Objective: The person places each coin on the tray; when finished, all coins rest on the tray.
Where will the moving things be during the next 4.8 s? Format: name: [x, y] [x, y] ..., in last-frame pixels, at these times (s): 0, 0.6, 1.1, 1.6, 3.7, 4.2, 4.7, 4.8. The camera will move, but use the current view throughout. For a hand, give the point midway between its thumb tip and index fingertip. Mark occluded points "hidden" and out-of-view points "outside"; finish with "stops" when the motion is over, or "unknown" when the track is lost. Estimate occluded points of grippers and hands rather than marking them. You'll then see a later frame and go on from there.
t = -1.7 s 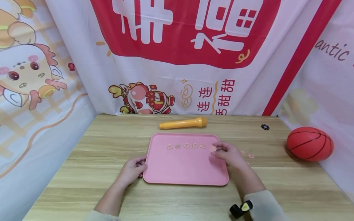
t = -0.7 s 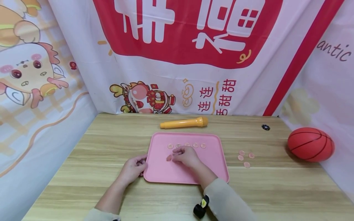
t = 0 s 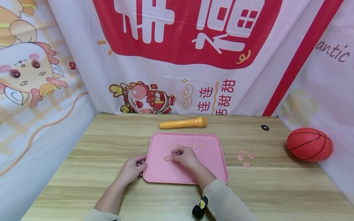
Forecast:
copper coin: [246, 165] [246, 165] hidden hidden [221, 155] [197, 153] [181, 154] [179, 155]
right hand: [168, 156] [187, 150] [215, 150] [234, 154] [216, 154] [193, 152] [178, 155] [175, 156]

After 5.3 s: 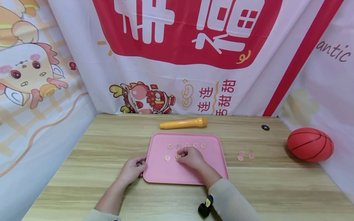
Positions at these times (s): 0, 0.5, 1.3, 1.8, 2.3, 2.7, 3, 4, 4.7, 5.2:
right hand: [174, 156] [176, 155] [220, 147] [238, 147] [246, 150] [247, 153] [247, 155] [248, 156] [249, 156] [244, 152]

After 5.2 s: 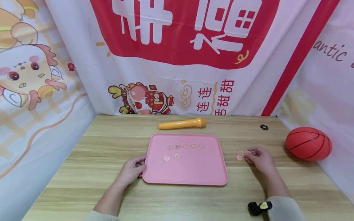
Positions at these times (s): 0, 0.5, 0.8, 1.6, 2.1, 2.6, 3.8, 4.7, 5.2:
copper coin: [247, 153] [228, 148] [214, 148] [188, 154] stops
right hand: [243, 152] [223, 147] [210, 148] [184, 154] [184, 156] [188, 153] [235, 154] [235, 157] [235, 159]

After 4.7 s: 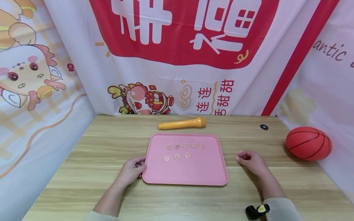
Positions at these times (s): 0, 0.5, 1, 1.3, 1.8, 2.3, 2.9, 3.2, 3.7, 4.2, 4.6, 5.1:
copper coin: [239, 158] [239, 158] [237, 156] [228, 152] [209, 152] [198, 153] stops
right hand: [235, 157] [235, 159] [232, 155] [224, 152] [205, 152] [195, 154] [192, 155] [192, 155] [200, 151] [225, 147] [236, 148] [237, 151]

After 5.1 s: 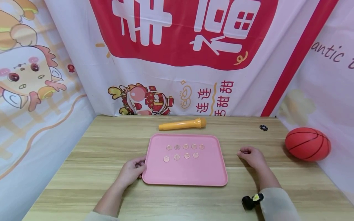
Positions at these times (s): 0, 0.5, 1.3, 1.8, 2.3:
copper coin: [241, 153] [241, 152] [228, 148] [210, 151] [203, 155]
right hand: [236, 151] [237, 152] [224, 148] [207, 151] [200, 155]

